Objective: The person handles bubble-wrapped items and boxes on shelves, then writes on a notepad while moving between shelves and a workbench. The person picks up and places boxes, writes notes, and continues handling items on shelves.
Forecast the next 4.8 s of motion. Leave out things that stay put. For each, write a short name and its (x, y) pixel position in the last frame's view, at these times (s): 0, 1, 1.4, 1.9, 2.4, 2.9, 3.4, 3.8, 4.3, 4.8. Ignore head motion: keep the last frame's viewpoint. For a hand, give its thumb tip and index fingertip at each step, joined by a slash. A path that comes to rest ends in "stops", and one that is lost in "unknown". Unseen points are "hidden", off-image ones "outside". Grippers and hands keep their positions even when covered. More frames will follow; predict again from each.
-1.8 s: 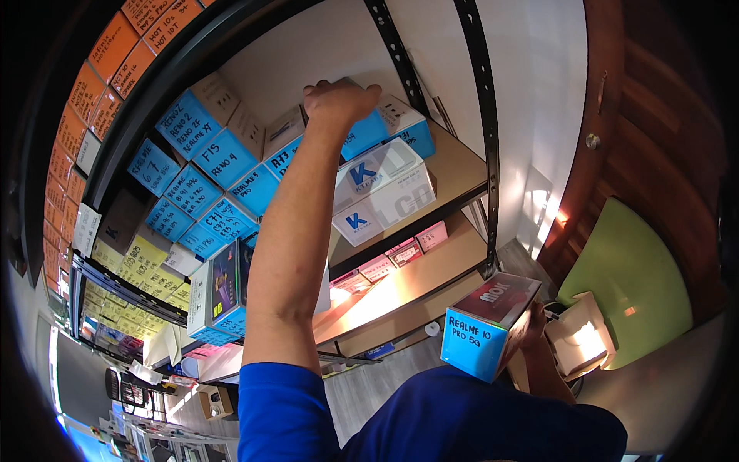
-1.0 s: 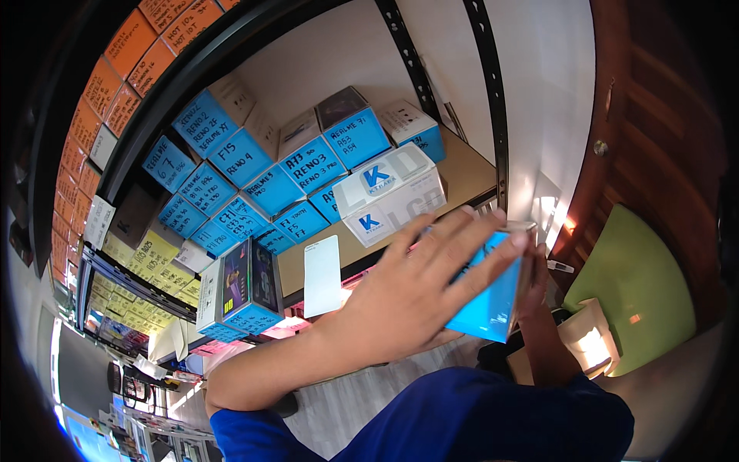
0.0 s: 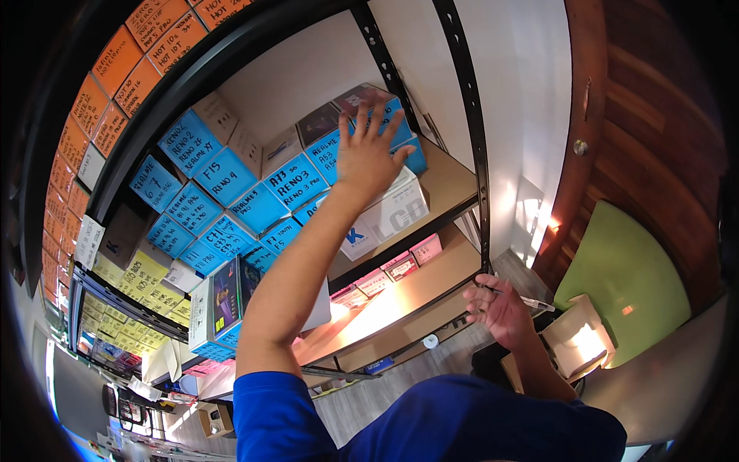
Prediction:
white K LCD box with blue A54 label: (387, 214) (385, 198) (399, 188) (396, 188) (417, 210) (335, 89) (365, 81) (356, 84) stops
ballpoint pen: (520, 298) (488, 244) (464, 248) (447, 218) (489, 229) (463, 271) (470, 306) (469, 313) (483, 306) (475, 307)
left hand: (410, 148)/(396, 110) (386, 234)/(342, 185) (396, 227)/(360, 170) (382, 217)/(355, 172) (411, 256)/(433, 164) (350, 122)/(330, 49) (393, 112)/(367, 54) (378, 97)/(337, 45) (250, 223)/(231, 196) (221, 185)/(187, 141)
right hand: (511, 281)/(477, 280) (456, 211)/(448, 199) (439, 214)/(449, 188) (436, 186)/(458, 151) (467, 180)/(453, 150) (436, 241)/(432, 212) (443, 286)/(443, 257) (443, 290)/(436, 270) (450, 279)/(434, 283) (439, 281)/(427, 284)

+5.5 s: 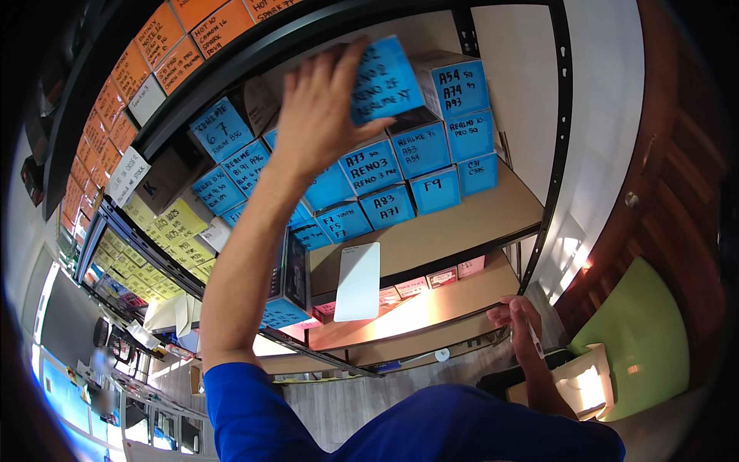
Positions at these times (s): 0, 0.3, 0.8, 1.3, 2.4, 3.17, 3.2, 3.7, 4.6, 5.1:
box with blue Reno Z / Reno 2 label: (379, 81) (405, 97) stops
box with blue F15 / Reno 4 label: (273, 139) (273, 139) (273, 139) (292, 126) (353, 116) stops
white box with blue Realme 5 Pro label: (329, 186) (329, 186) (329, 186) (329, 186) (316, 183) (288, 195) (281, 200) (471, 339) (472, 383) (445, 389)
ballpoint pen: (535, 337) (536, 344) (536, 337) (518, 361) (488, 369) (484, 363) (481, 359) (526, 368) (531, 405) (507, 404)
left hand: (382, 122)/(360, 40) (409, 128)/(398, 65) (275, 163)/(271, 128) (299, 155)/(278, 98) (311, 189)/(320, 164) (300, 221)/(282, 141) (295, 236)/(265, 150) (427, 383)/(432, 336) (414, 395)/(435, 379) (418, 393)/(423, 374)
right hand: (517, 302)/(502, 301) (519, 308)/(505, 307) (518, 304)/(504, 306) (503, 323)/(489, 320) (474, 330)/(461, 325) (465, 329)/(452, 327) (460, 328)/(447, 328) (515, 342)/(478, 315) (524, 382)/(500, 359) (497, 379)/(481, 361)

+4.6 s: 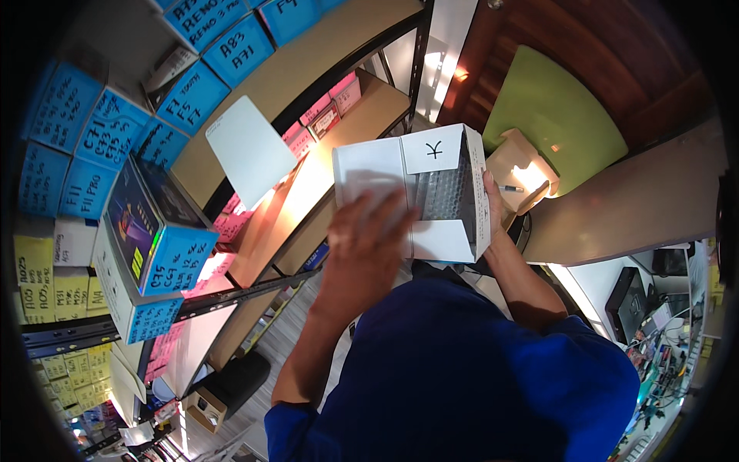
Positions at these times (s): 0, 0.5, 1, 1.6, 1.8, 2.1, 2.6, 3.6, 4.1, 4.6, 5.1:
white box with blue Realme 5 Pro label: (439, 194) (416, 218) (396, 220) (382, 224) (411, 192) (402, 193) (453, 175) (93, 62) (140, 70) (155, 70) (155, 70)
ballpoint pen: (510, 188) (488, 198) (464, 211) (473, 204) (475, 201) (473, 206) (454, 171) (350, 32) (438, 68) (410, 89) (349, 86)
left hand: (394, 243)/(404, 208) (396, 237)/(383, 216) (388, 230)/(377, 220) (340, 242)/(323, 223) (311, 260)/(301, 242) (356, 227)/(377, 216) (447, 192)/(420, 146) unknown
right hand: (489, 169)/(445, 160) (462, 177)/(429, 171) (431, 197)/(397, 191) (424, 193)/(393, 189) (453, 175)/(414, 166) (451, 182)/(417, 174) (472, 169)/(445, 164) outside/(226, 35) (391, 36)/(371, 58) (357, 54)/(367, 59) (309, 64)/(325, 57)

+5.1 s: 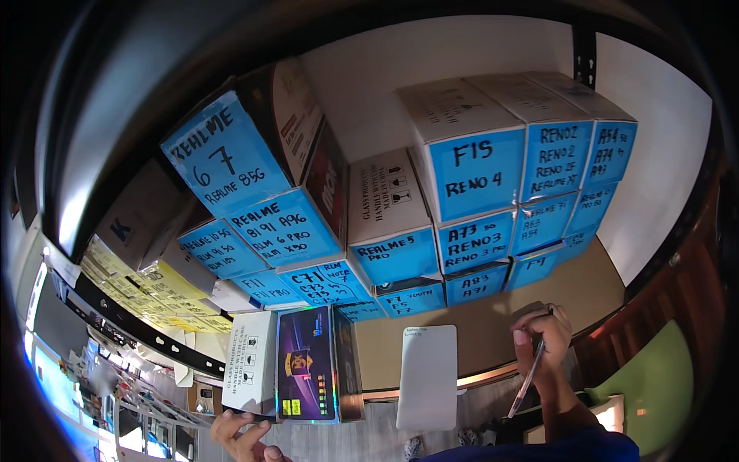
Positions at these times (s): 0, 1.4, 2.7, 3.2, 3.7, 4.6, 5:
black and purple box with blue C75 label: (316, 364) (335, 384) (397, 167) stops
white glass-products box with blue label: (252, 363) hidden (239, 417) (294, 218) (329, 88) (200, 312) (200, 312)
ballpoint pen: (529, 375) (520, 351) (518, 353) (513, 349) (519, 346) (552, 381) (537, 439)
left hand: (273, 458)/(262, 425) (380, 438)/outside outside/(189, 434) (386, 200)/(215, 205) (399, 81)/(272, 49) (246, 247)/(188, 232) (306, 437)/(310, 409)
right hand: (516, 330)/(531, 335) (506, 313)/(519, 318) (508, 310)/(520, 319) (505, 308)/(519, 317) (507, 307)/(519, 312) (546, 335)/(529, 341) (530, 396)/(509, 397)

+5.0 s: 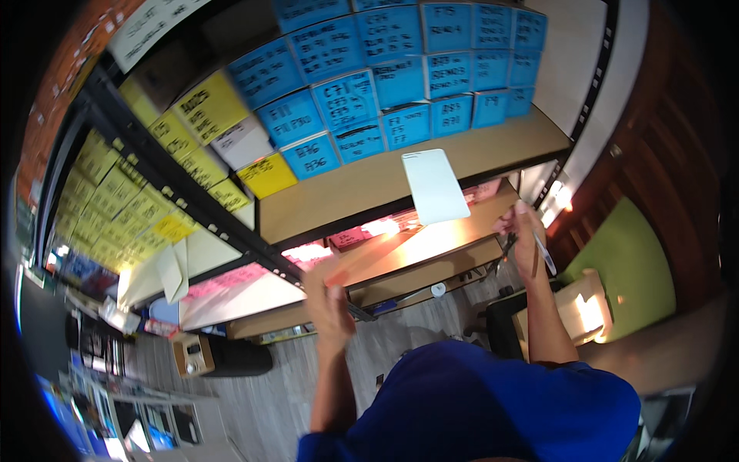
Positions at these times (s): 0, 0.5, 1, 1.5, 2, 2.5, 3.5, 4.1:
white notepad card: (435, 186) (441, 188) (465, 323) (533, 457) outside hidden hidden hidden
ballpoint pen: (542, 249) (504, 235) (486, 391) outside outside hidden hidden hidden
left hand: (334, 282)/(330, 256) (384, 319)/(388, 309) (428, 353)/(432, 351) (504, 451)/(501, 444) outside unknown
right hand: (521, 201)/(502, 217) (472, 211)/(456, 219) (483, 370)/(467, 365) outside/(517, 454) outside unknown

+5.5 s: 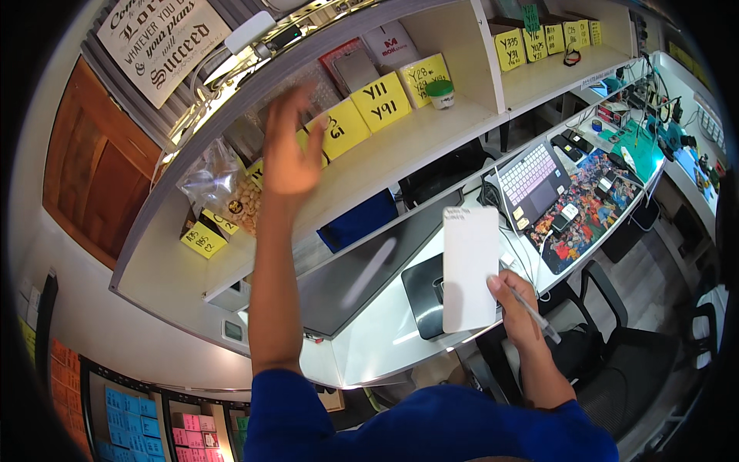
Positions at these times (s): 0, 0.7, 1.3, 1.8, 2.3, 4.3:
white notepad card: (470, 269) (360, 208) (364, 210) (364, 216) (366, 212) (360, 214)
ballpoint pen: (532, 312) (438, 178) (368, 129) (350, 124) (356, 126) (404, 134)
left hand: (318, 125)/(307, 90) (334, 243)/(355, 213) (347, 234)/(357, 202) (343, 238)/(354, 206) (350, 239)/(355, 203) (331, 234)/(350, 206)
right hand: (487, 280)/(481, 293) (366, 146)/(374, 174) (321, 137)/(337, 161) (313, 162)/(335, 171) (314, 155)/(337, 167) (343, 129)/(349, 150)

